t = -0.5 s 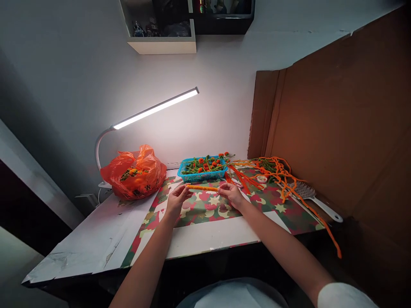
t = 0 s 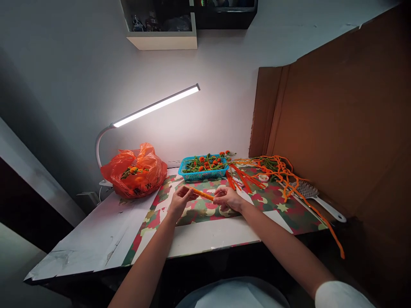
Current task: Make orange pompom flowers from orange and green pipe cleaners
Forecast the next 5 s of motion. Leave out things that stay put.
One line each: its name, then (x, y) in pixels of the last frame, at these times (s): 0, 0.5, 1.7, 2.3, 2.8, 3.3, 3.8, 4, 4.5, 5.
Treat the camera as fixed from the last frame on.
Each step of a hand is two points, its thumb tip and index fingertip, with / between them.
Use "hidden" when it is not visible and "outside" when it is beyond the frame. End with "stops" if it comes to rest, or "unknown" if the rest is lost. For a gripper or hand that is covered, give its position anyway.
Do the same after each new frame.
coiled orange pipe cleaner: (203, 194) (205, 197) (206, 194) (207, 203) (204, 198) (203, 195) (203, 194) (202, 193) (200, 192) (199, 192)
left hand: (194, 189)/(193, 193) (204, 193)/(201, 197) (203, 190)/(202, 195) (200, 193)/(200, 197) (206, 200)/(207, 194) (207, 197)/(204, 190) (202, 193)/(202, 188) (203, 194)/(204, 190) stops
right hand: (212, 200)/(215, 195) (208, 203)/(211, 196) (209, 198)/(209, 200) (206, 201)/(204, 209) (205, 200)/(208, 207) (202, 198)/(209, 207) (206, 199)/(206, 206) (205, 201)/(207, 207) (202, 200)/(208, 208) (205, 200)/(206, 203)

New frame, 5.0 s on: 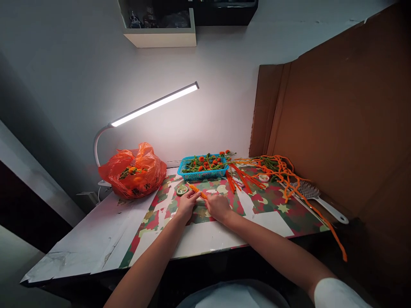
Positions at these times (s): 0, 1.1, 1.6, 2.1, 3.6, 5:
left hand: (203, 192)/(201, 192) (201, 192)/(202, 194) (201, 192)/(203, 195) (202, 199)/(201, 200) (195, 191)/(196, 184) (192, 186)/(192, 191)
right hand: (205, 201)/(206, 203) (201, 199)/(205, 209) (199, 199)/(202, 208) (216, 183)/(213, 193) (214, 187)/(216, 190) (205, 207)/(207, 212)

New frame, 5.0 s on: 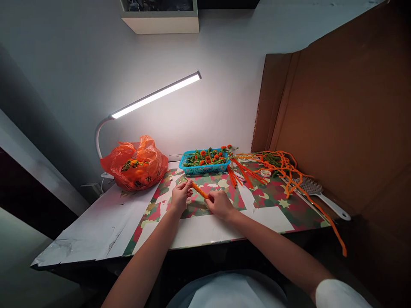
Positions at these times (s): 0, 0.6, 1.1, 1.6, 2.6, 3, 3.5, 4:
coiled orange pipe cleaner: (201, 192) (205, 192) (199, 185) (193, 184) (186, 185) (165, 185) (199, 187) (209, 193)
thin wooden stick: (201, 192) (200, 186) (197, 184) (189, 181) (202, 189) (215, 188) (212, 186) (212, 186)
left hand: (194, 180)/(193, 185) (203, 186)/(204, 191) (192, 178)/(193, 180) (199, 186)/(200, 180) (198, 186)/(195, 183) (187, 183)/(184, 179) (203, 192)/(198, 198) (205, 194)/(203, 196)
right hand: (206, 200)/(208, 205) (206, 196)/(207, 202) (204, 191)/(204, 195) (206, 193)/(206, 201) (213, 192)/(214, 198) (231, 191)/(231, 197) (231, 167)/(231, 169) unknown

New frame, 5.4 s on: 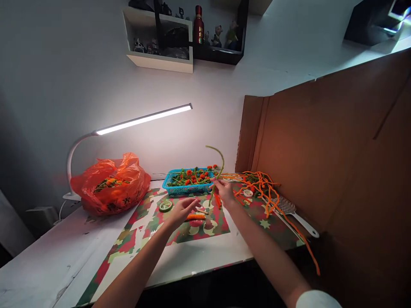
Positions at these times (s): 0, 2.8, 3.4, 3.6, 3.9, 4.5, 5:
green pipe cleaner: (222, 168) (217, 211) (209, 203) (195, 193) (203, 193) (221, 206) (221, 208)
left hand: (198, 202)/(201, 206) (203, 231)/(196, 232) (199, 215)/(195, 220) (191, 207)/(190, 210) (189, 207)/(189, 210) (193, 209)/(193, 212) (193, 210)/(192, 213)
right hand: (213, 178)/(211, 183) (241, 186)/(241, 189) (247, 184)/(243, 184) (240, 184)/(248, 180) (199, 202)/(194, 197) (197, 206)/(196, 210) (194, 209)/(193, 212)

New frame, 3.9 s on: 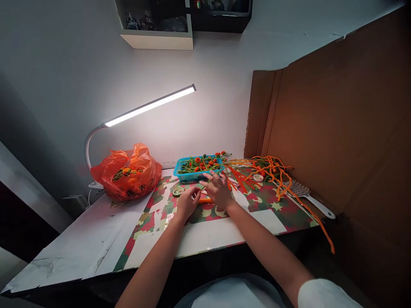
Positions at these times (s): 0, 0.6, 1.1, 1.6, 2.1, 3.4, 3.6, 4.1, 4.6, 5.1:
green pipe cleaner: (212, 178) (231, 190) (231, 191) (231, 191) (232, 195) (230, 185) (229, 186) (229, 185) (225, 186) (220, 190)
left hand: (200, 191)/(200, 194) (203, 193)/(203, 196) (204, 194)/(203, 197) (203, 197)/(202, 199) (200, 195)/(201, 198) (201, 195)/(199, 199) (201, 194)/(200, 199) (201, 194)/(200, 198) (187, 182)/(194, 183) (201, 202)/(201, 201)
right hand: (209, 187)/(203, 182) (207, 190)/(206, 194) (205, 193)/(204, 195) (203, 194)/(204, 198) (204, 191)/(204, 195) (204, 197)/(200, 196) (203, 195)/(201, 196) (203, 194)/(201, 196) (220, 172)/(221, 177) (217, 176)/(219, 180)

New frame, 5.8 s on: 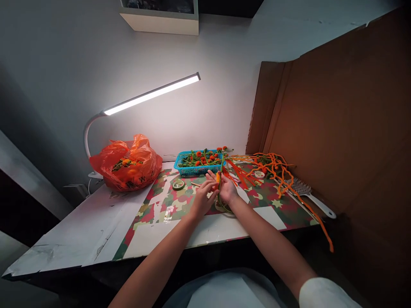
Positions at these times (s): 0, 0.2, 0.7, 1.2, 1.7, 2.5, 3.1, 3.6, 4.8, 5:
coiled orange pipe cleaner: (218, 181) (218, 184) (220, 184) (217, 188) (218, 192) (212, 183) (180, 175) (182, 176) (181, 180) (180, 180)
green pipe cleaner: (220, 190) (220, 191) (223, 190) (215, 187) (214, 186) (213, 182) (199, 186) (200, 186) (204, 180) (202, 183)
left hand: (219, 190)/(221, 186) (203, 182)/(205, 185) (211, 187)/(210, 191) (210, 192)/(209, 196) (207, 193)/(207, 196) (209, 190)/(209, 189) (187, 176)/(187, 178) (187, 175)/(186, 178) (194, 179)/(190, 177) (190, 178)/(187, 177)
right hand: (219, 172)/(218, 173) (221, 172)/(222, 174) (223, 171)/(224, 174) (210, 179)/(212, 183) (210, 179)/(211, 183) (216, 172)/(215, 174) (205, 188)/(208, 193) (206, 188)/(207, 194) (210, 182)/(211, 188) (208, 185)/(209, 190)

